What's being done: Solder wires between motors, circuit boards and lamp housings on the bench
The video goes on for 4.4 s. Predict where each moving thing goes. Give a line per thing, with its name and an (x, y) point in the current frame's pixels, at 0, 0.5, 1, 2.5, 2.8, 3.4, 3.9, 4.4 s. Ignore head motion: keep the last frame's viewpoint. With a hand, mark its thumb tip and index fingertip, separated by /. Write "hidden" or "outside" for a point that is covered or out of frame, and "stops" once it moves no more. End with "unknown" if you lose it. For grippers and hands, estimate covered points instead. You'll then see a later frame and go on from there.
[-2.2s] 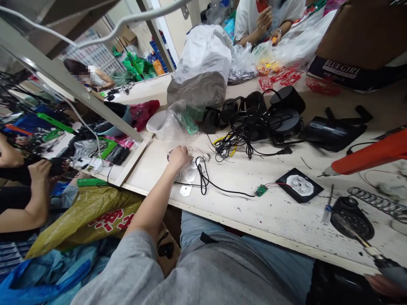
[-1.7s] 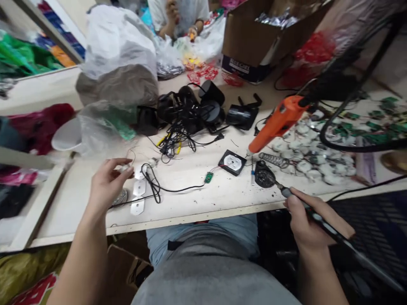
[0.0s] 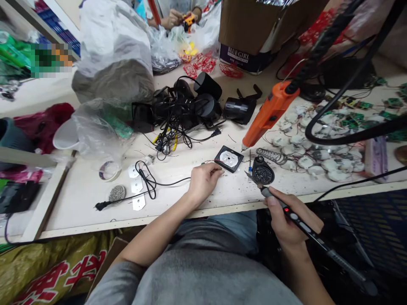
soldering iron: (299, 222) (275, 213) (267, 208) (278, 212) (279, 213) (279, 213) (273, 209) (272, 208)
left hand: (220, 171)/(223, 171) (220, 166)/(222, 166) (220, 168)/(222, 167) (212, 170)/(217, 166) (216, 170)/(210, 162) (223, 166)/(226, 167) stops
right hand: (269, 196)/(268, 188) (249, 189)/(247, 181) (244, 183)/(242, 176) (253, 189)/(251, 181) (254, 190)/(253, 181) (255, 190)/(254, 183) (249, 186)/(248, 179) (246, 185)/(245, 177)

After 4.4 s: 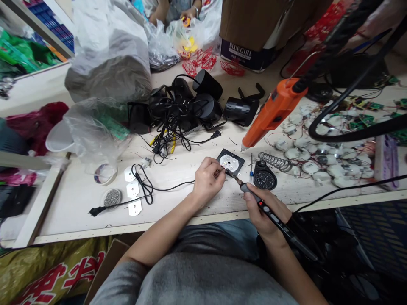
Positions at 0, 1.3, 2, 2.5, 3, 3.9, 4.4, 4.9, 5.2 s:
soldering iron: (275, 219) (359, 222) (322, 194) stops
purple smartphone: (387, 163) (387, 163) (387, 163) outside outside outside outside outside outside
left hand: (222, 169)/(224, 173) (223, 170)/(225, 172) (196, 200)/(199, 202) (198, 200)/(200, 201) (202, 199)/(203, 199) stops
right hand: (247, 192)/(246, 185) (316, 185)/(315, 179) outside outside outside outside (398, 164)/outside outside outside

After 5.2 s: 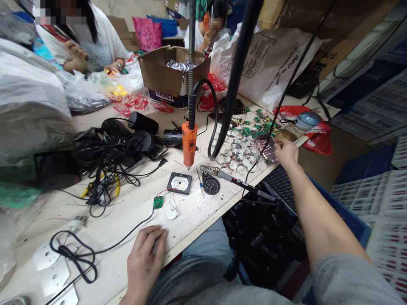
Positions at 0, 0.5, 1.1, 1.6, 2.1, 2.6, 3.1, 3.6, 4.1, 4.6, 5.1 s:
white LED plate: (180, 183) (180, 183) (180, 183) (180, 183) (180, 183) (176, 194) (170, 205) (170, 216) (170, 226) (161, 209) (166, 207)
small white motor: (172, 213) (172, 213) (172, 213) (172, 213) (172, 213) (172, 213) (172, 213) (176, 218) (180, 222) (184, 227) (196, 219)
green circuit board: (158, 202) (158, 202) (158, 202) (158, 202) (158, 202) (155, 214) (152, 226) (162, 246) (164, 245) stops
black rectangular base: (179, 184) (179, 184) (179, 184) (179, 184) (179, 184) (170, 195) (160, 213) stops
left hand: (163, 232)/(166, 232) (164, 231)/(166, 232) (163, 232)/(165, 233) (161, 235)/(165, 235) (172, 221)/(169, 213) (176, 217)/(165, 199) (146, 250)/(151, 235) (159, 257)/(160, 257) (168, 220)/(165, 212) (164, 218)/(157, 210) (166, 216)/(165, 207)
right hand: (274, 145)/(273, 142) (271, 146)/(270, 142) (269, 150)/(266, 149) (263, 156)/(265, 156) unknown

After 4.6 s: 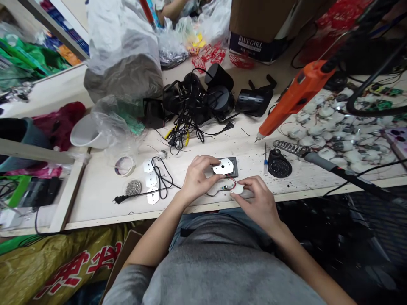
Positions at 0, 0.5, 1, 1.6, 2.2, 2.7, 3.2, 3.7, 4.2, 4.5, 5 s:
white LED plate: (223, 166) (226, 167) (227, 168) (228, 170) (226, 168) (227, 167) (228, 167) (226, 169) (227, 170) stops
small white motor: (238, 190) (251, 189) (254, 174) (235, 165) hidden hidden hidden hidden (230, 166) stops
left hand: (224, 174)/(221, 165) (225, 173)/(225, 166) (228, 175)/(228, 165) (229, 174)/(230, 166) (229, 174)/(226, 161) (227, 171)/(226, 162) (229, 174)/(225, 160) (229, 174)/(224, 160) (229, 181)/(225, 162) (230, 182)/(226, 167) (229, 181)/(226, 167)
right hand: (233, 189)/(237, 184) (247, 192)/(249, 186) (253, 179)/(255, 170) (234, 164)/(235, 162) (228, 166)/(228, 168) (226, 163)/(227, 165) (222, 169)/(225, 158) (226, 173)/(222, 159) (231, 172)/(224, 157) (234, 170)/(231, 161) (232, 174)/(230, 160)

